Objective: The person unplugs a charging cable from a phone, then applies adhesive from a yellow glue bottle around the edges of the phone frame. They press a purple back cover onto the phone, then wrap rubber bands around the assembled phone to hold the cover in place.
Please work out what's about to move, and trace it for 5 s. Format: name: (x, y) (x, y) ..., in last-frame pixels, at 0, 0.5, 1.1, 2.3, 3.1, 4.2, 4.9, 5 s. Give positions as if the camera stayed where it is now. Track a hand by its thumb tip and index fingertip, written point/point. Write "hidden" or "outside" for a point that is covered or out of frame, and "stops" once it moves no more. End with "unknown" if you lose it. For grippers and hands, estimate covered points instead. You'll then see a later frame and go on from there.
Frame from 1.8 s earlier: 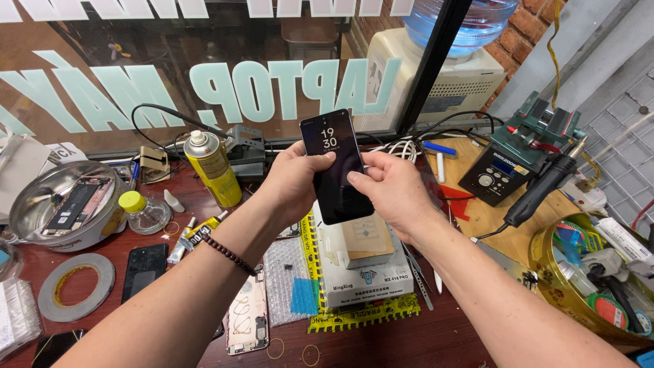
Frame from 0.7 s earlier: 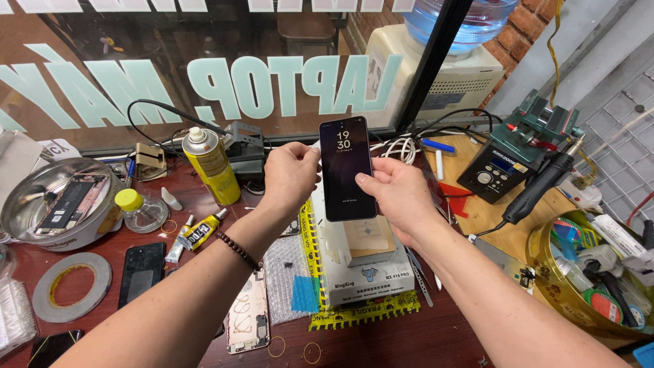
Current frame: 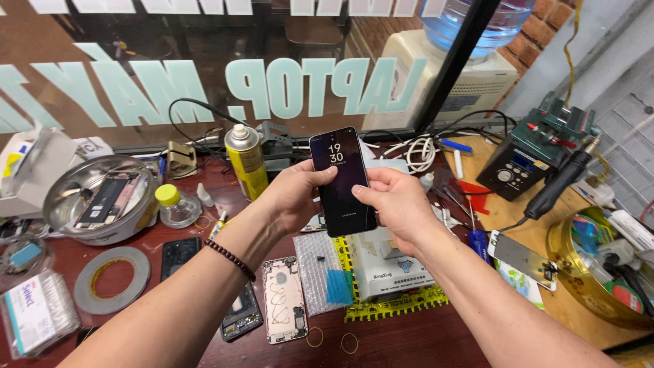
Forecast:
purple smartphone: (342, 182) (243, 165) (163, 199) outside (35, 239) (223, 198) (347, 198) (356, 198)
left hand: (334, 169)/(339, 163) (250, 151)/(259, 165) (117, 184)/(129, 182) outside (29, 216)/(39, 204) (223, 176)/(241, 178) (348, 182)/(354, 183) (357, 181)/(363, 183)
right hand: (357, 190)/(352, 181) (263, 195)/(263, 181) (152, 180)/(157, 170) outside (50, 231)/(56, 245) (229, 211)/(231, 216) (470, 205)/(472, 205) (463, 217)/(462, 213)

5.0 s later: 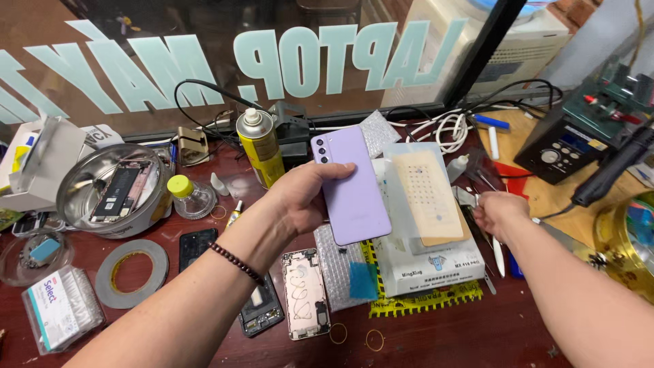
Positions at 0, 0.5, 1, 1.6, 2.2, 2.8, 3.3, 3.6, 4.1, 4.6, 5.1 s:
purple smartphone: (352, 185) (359, 188) (334, 194) (224, 191) (233, 193) (238, 188) (222, 175) (236, 178) (233, 174) (200, 153) (230, 155)
small white wiping cloth: (465, 197) (449, 197) (457, 100) (250, 117) (245, 115) (233, 130) (265, 115) (250, 114) (249, 112) (219, 143) (245, 150)
left hand: (352, 167)/(360, 168) (361, 171)/(366, 174) (333, 174)/(340, 175) (221, 174)/(228, 168) (239, 179)/(241, 174) (247, 178)/(246, 169) (214, 154)/(223, 149) (223, 158)/(234, 155) (216, 155)/(229, 150) (186, 135)/(202, 132) (214, 133)/(224, 122)
right hand: (477, 199)/(475, 195) (455, 196)/(460, 194) (478, 105)/(473, 95) (259, 106)/(256, 100) (257, 98)/(252, 93) (255, 132)/(248, 127) (273, 100)/(272, 92) (258, 105)/(255, 100) (260, 94)/(258, 89) (230, 143)/(231, 140) (224, 117)/(231, 114)

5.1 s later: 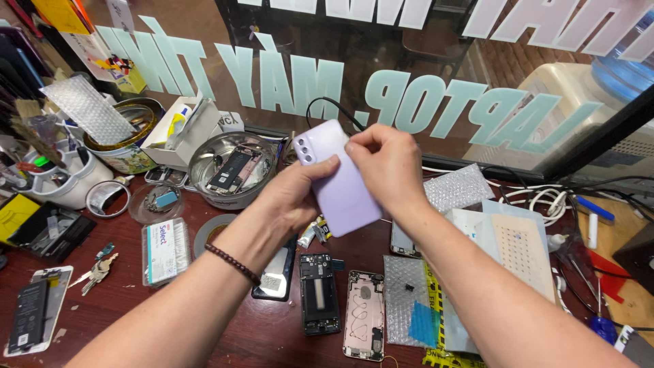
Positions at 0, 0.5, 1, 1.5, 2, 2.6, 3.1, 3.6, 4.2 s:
purple smartphone: (338, 178) (321, 164) (356, 224) (335, 202) (340, 192) (322, 183) (320, 179) (323, 178) (340, 183)
small white wiping cloth: (358, 179) (373, 189) (351, 160) (376, 139) (365, 144) (337, 166) (344, 185) (356, 185) (376, 208)
left hand: (334, 157)/(341, 148) (313, 144)/(319, 145) (373, 201)/(379, 204) (338, 189)/(344, 185) (342, 187)/(347, 177) (309, 161)/(322, 158) (306, 152)/(322, 152) (309, 154)/(325, 152) (319, 167)/(331, 163)
right hand: (349, 146)/(353, 144) (378, 163)/(376, 166) (359, 157)/(362, 155) (382, 143)/(386, 139) (372, 143)/(372, 142) (346, 172)/(348, 168) (341, 172)/(342, 174) (355, 173)/(355, 175) (379, 192)/(377, 193)

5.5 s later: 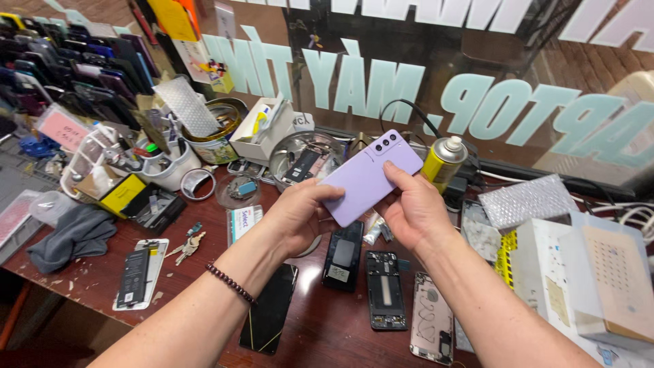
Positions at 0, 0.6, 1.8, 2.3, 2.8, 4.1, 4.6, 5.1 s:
purple smartphone: (370, 178) (214, 176) (2, 144) outside outside outside outside outside
left hand: (340, 189)/(345, 183) (202, 168)/(206, 170) outside outside/(0, 106) outside outside outside outside
right hand: (390, 164)/(386, 153) (216, 152)/(215, 156) outside/(1, 129) outside outside/(4, 118) (40, 164)/(60, 131) (73, 189)/(99, 158) (5, 149)/(10, 145)

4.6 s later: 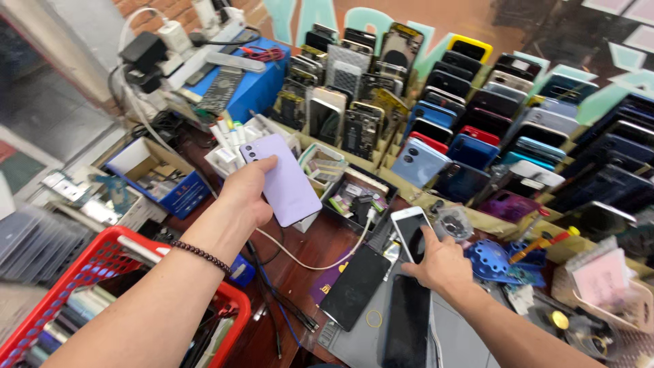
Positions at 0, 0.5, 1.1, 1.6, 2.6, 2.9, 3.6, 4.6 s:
purple smartphone: (281, 180) (240, 184) (247, 178) (268, 182) (268, 194) (274, 195) (287, 184) (265, 147)
white smartphone with black screen: (415, 236) (407, 238) (393, 240) stops
yellow rubber band: hidden hidden hidden hidden hidden (299, 154) (285, 116) (272, 136)
left hand: (274, 156)/(281, 155) (233, 163)/(238, 162) (239, 155)/(253, 156) (255, 149)/(273, 149) (259, 161)/(268, 162) (269, 159)/(278, 159) (285, 145)/(294, 140) (236, 121)/(245, 114)
right hand: (405, 270)/(425, 227) (310, 194)/(307, 185) (309, 182)/(312, 183) (306, 155)/(309, 157) (310, 170)/(309, 170) (304, 154)/(307, 158) (288, 120)/(288, 126) (308, 145)/(305, 136)

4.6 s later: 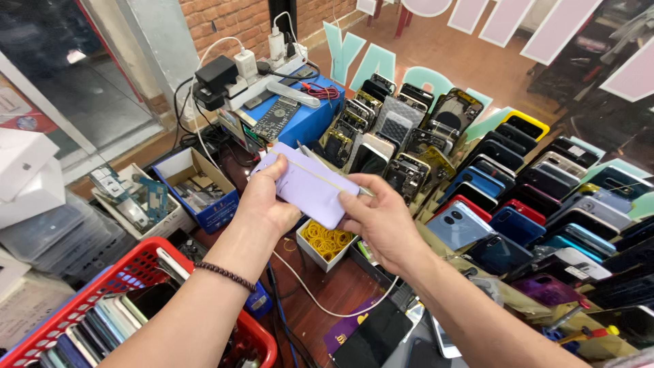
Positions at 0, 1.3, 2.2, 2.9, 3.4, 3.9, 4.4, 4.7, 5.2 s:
purple smartphone: (307, 185) (332, 188) (313, 210) (284, 212) (298, 220) (321, 226) (288, 170) (298, 179) (300, 184)
yellow rubber band: (316, 176) (341, 172) (301, 207) (273, 220) (286, 225) (308, 232) (277, 184) (287, 192) (290, 196)
yellow rubber band: hidden hidden hidden hidden (340, 190) (323, 165) (300, 166) (305, 173) (307, 177)
left hand: (283, 155)/(292, 148) (310, 172)/(315, 170) (313, 185)/(318, 187) (280, 182)/(289, 182) (301, 182)/(308, 181) (320, 181)/(331, 169) (262, 132)/(273, 130) (268, 147)/(278, 144) (275, 151)/(284, 148)
right hand: (352, 193)/(349, 183) (377, 156)/(367, 158) (333, 159)/(325, 162) (330, 236)/(331, 233) (343, 191)/(343, 197) (335, 163)/(334, 166) (330, 206)/(334, 210) (338, 205)/(338, 209) (338, 195)/(335, 184)

